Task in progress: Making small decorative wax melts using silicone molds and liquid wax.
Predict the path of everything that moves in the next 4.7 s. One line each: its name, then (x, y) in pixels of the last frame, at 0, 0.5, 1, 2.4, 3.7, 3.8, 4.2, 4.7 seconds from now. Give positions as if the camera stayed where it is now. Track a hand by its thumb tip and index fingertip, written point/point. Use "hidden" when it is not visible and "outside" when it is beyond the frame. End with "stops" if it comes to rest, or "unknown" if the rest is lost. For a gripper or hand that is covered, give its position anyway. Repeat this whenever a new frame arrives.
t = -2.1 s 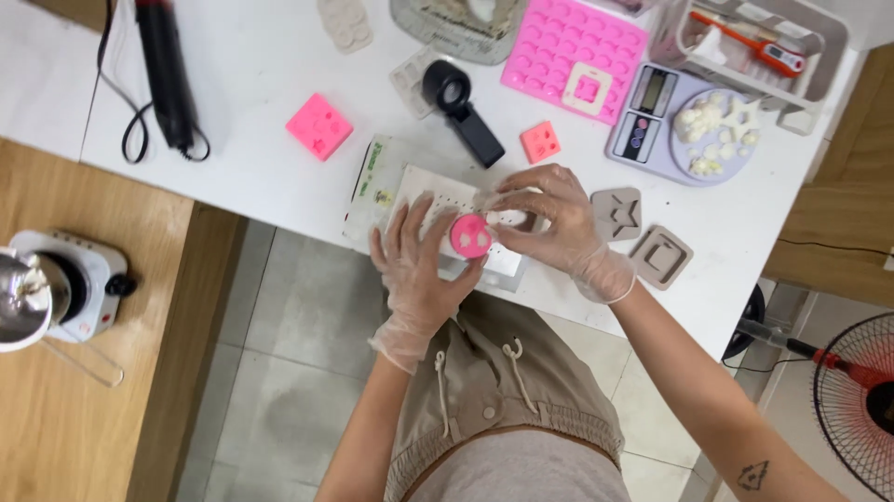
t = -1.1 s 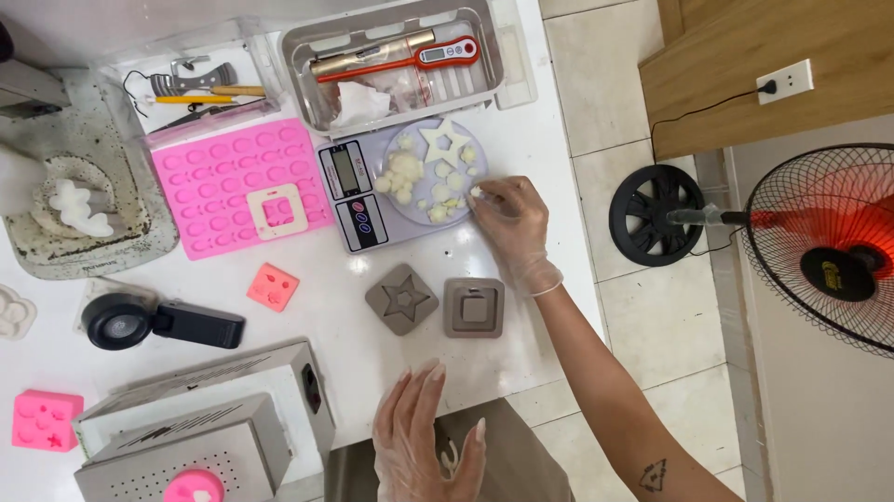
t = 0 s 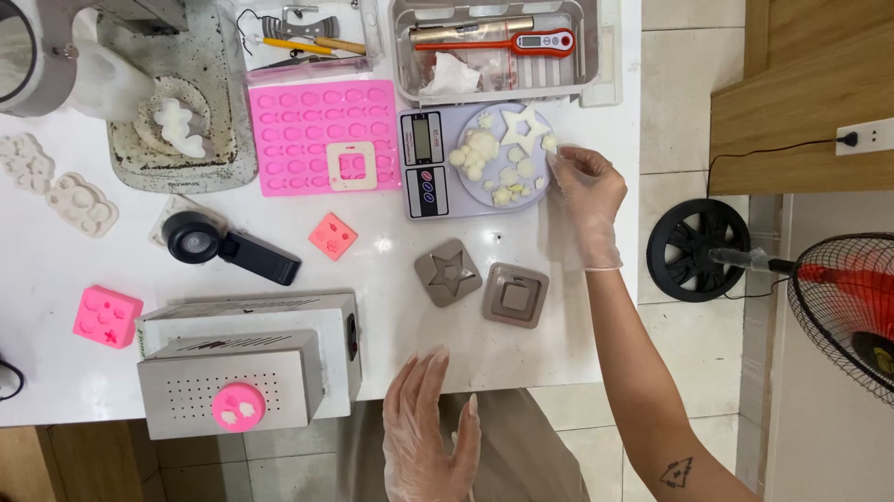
small white wax piece: hidden hidden hidden outside outside outside outside (168, 470)
left hand: (474, 408)/(444, 358) (424, 396)/(438, 371) (327, 464)/(394, 452) outside/(236, 473) outside/(248, 438) (203, 500)/(247, 433) (210, 483)/(249, 420) (221, 463)/(256, 408)
right hand: (554, 164)/(562, 155) (565, 203)/(571, 186) outside outside outside (226, 497)/(209, 500) (223, 486)/(201, 498) (218, 430)/(202, 429)

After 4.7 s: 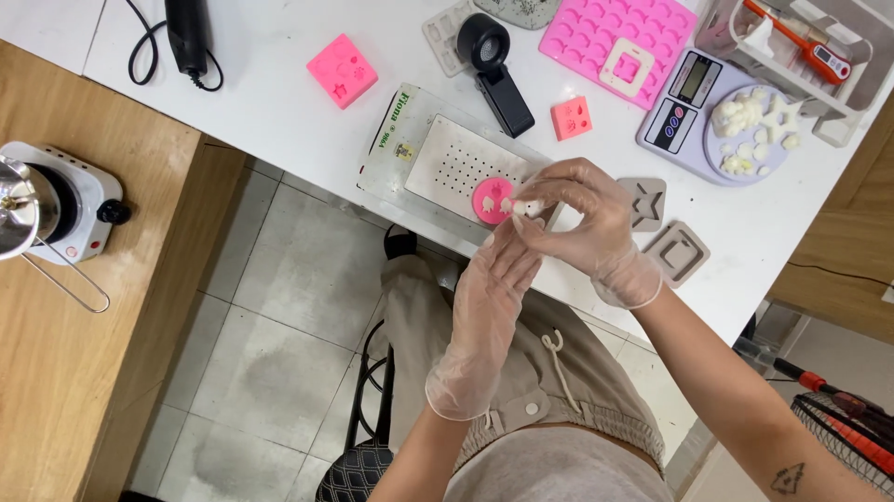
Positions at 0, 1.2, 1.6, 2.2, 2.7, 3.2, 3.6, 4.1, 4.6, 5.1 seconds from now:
steel melting pot with wire handle: (8, 209) (8, 209) (8, 209) (8, 209) (8, 209) (110, 180) (368, 144) (510, 129) (417, 101) (407, 108)
small gold spoon: (17, 202) (17, 202) (17, 202) (17, 202) (17, 202) (149, 186) (391, 145) (618, 137) (450, 139) (438, 146)
round pink silicone mold: (493, 201) (493, 201) (493, 201) (493, 201) (493, 201) (493, 201) (493, 201) (493, 201) (493, 201) (541, 174)
small white wax piece: (520, 208) (492, 184) (529, 183) stops
left hand: (486, 245)/(511, 219) (438, 289)/(463, 258) (347, 294)/(367, 260) (184, 314)/(204, 281) (110, 304)/(162, 278) (221, 258)/(239, 270) (396, 273)/(401, 269) (485, 260)/(479, 264) (422, 237)/(426, 257) (415, 245)/(419, 262)
right hand: (517, 210)/(525, 196) (488, 187)/(490, 149) (501, 184)/(504, 155) (506, 204)/(513, 163) (521, 127)/(526, 109) (267, 243)/(292, 174) (456, 198)/(440, 177) (653, 236)/(622, 232) (535, 202)/(566, 157) (517, 202)/(539, 158)

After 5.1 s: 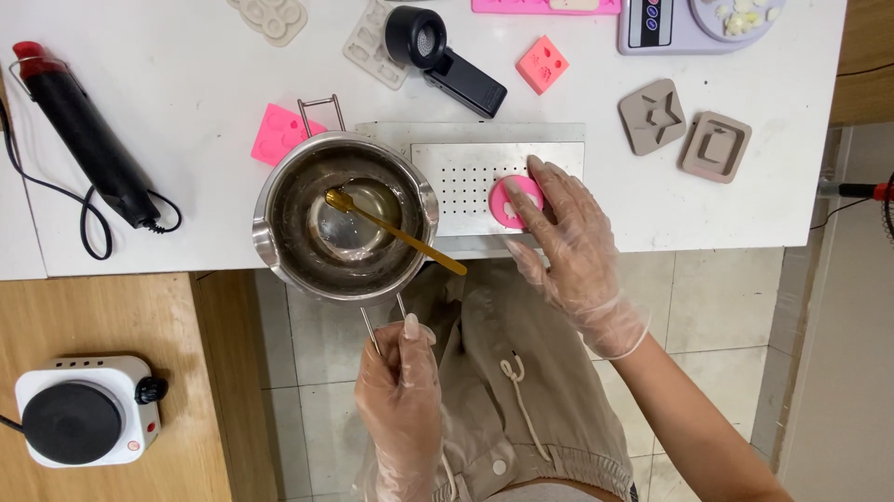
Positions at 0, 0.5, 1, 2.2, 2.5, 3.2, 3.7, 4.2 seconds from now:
steel melting pot with wire handle: (346, 216) (346, 222) (350, 228) (450, 226) (390, 227) (379, 230) stops
small gold spoon: (397, 233) (395, 238) (399, 247) (493, 234) (454, 234) (439, 233) (434, 237) (436, 241)
round pink silicone mold: (515, 202) (518, 205) (517, 210) (520, 231) stops
left hand: (417, 331)/(428, 342) (412, 330)/(426, 345) (415, 335)/(429, 348) (489, 331)/(490, 336) (443, 329)/(452, 339) (437, 330)/(446, 340) stops
right hand: (502, 240)/(507, 184) (497, 245)/(506, 184) (516, 239)/(511, 189) (512, 252)/(527, 213) (561, 193)/(559, 173) (506, 194)/(513, 171) (505, 191)/(511, 174) (514, 182)/(520, 176)

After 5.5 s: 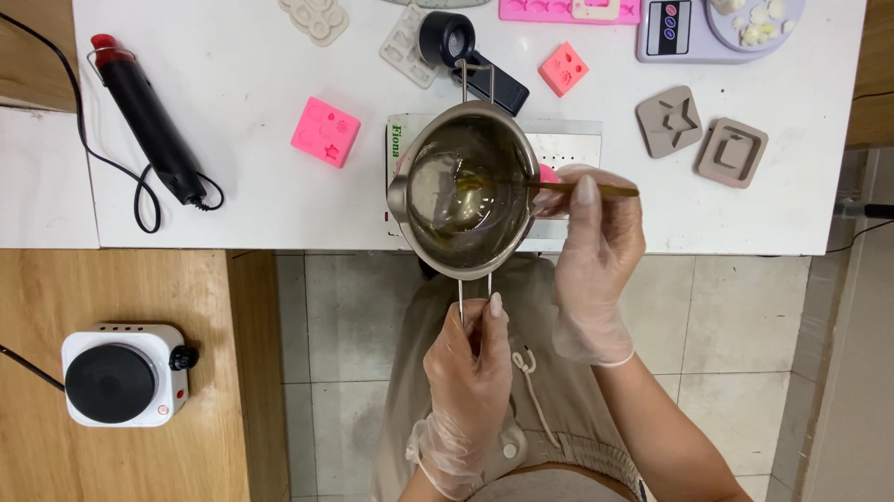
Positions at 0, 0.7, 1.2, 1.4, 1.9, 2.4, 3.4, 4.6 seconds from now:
steel melting pot with wire handle: (465, 190) (474, 192) (454, 195) (432, 194) (410, 200) (411, 201) (413, 212) (397, 222)
small gold spoon: (550, 187) (560, 187) (604, 178) (620, 171) (613, 172) (614, 171) (545, 197) (613, 171)
left hand: (499, 309)/(497, 316) (503, 309)/(502, 313) (489, 308)/(493, 317) (464, 304)/(472, 315) (451, 308)/(457, 319) (452, 309)/(459, 318) (461, 312)/(467, 324) (449, 316)/(458, 330)
right hand: (581, 186)/(572, 173) (594, 181)/(580, 176) (653, 166)/(635, 166) (671, 162)/(653, 163) (659, 166)/(640, 164) (659, 165)/(640, 163) (592, 183)/(572, 182) (648, 163)/(635, 162)

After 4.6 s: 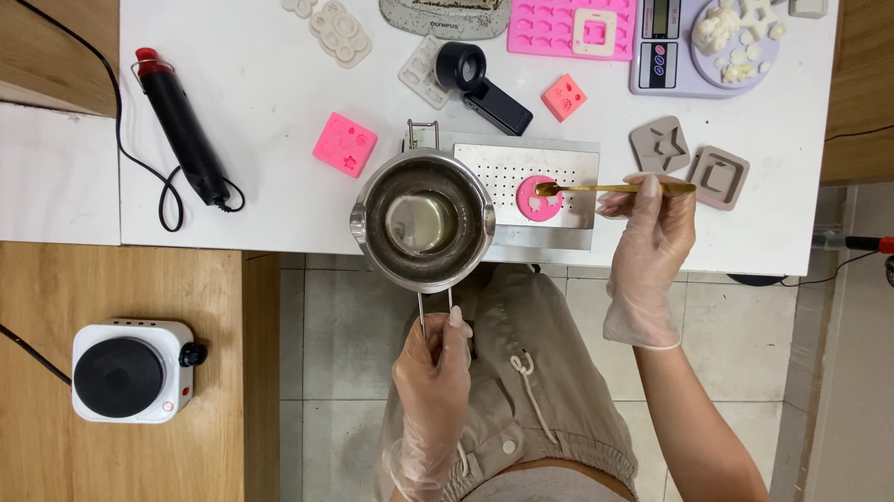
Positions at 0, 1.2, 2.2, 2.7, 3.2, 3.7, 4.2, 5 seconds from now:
steel melting pot with wire handle: (422, 220) (188, 344) (82, 379) stops
small gold spoon: (615, 188) (251, 325) hidden hidden hidden hidden (109, 373) (109, 373)
small white tulip-shaped wax piece: hidden hidden hidden (696, 109) (726, 103) (670, 159) (570, 259) (526, 284)
left hand: (459, 320)/(467, 334) (300, 353)/(323, 363) unknown
right hand: (647, 182)/(635, 181) (293, 324)/(289, 305) (840, 188)/(819, 169) (700, 112)/(717, 107) (726, 111)/(731, 107) (742, 216)/(776, 173) (567, 289)/(579, 264) (535, 304)/(536, 270)

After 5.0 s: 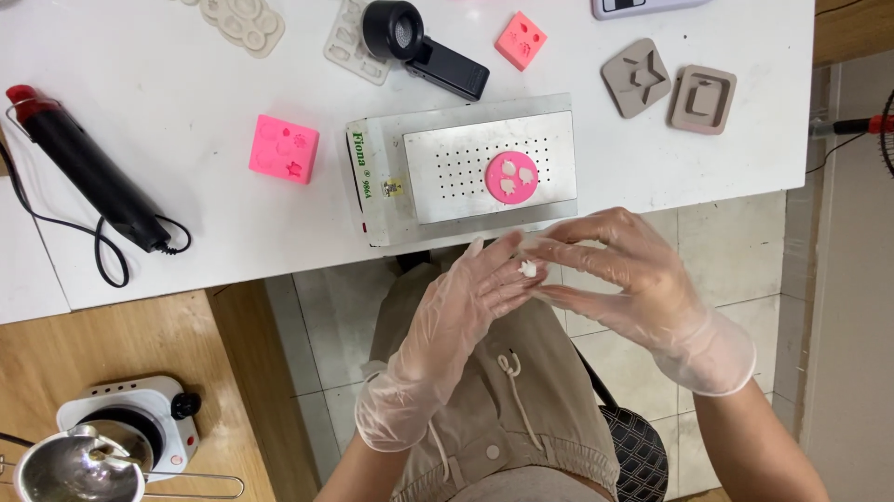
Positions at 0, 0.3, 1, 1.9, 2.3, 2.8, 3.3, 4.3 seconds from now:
round pink silicone mold: (511, 177) (511, 177) (511, 177) (511, 177) (511, 177) (482, 176) (484, 175) (487, 185)
small white tulip-shaped wax piece: (528, 268) (538, 268) (543, 262) (484, 167) (480, 165) (482, 166) (483, 167) (480, 182)
left hand: (474, 243)/(518, 232) (480, 230)/(519, 235) (491, 211)/(532, 229) (424, 258)/(481, 228) (417, 247)/(471, 221) (469, 205)/(455, 170) (472, 205)/(459, 169) (501, 230)/(465, 189)
right hand: (540, 286)/(536, 252) (543, 280)/(540, 251) (539, 272)/(540, 246) (491, 186)/(482, 153) (482, 181)/(478, 156) (488, 175)/(497, 151) (484, 175)/(492, 154) (519, 191)/(514, 164)

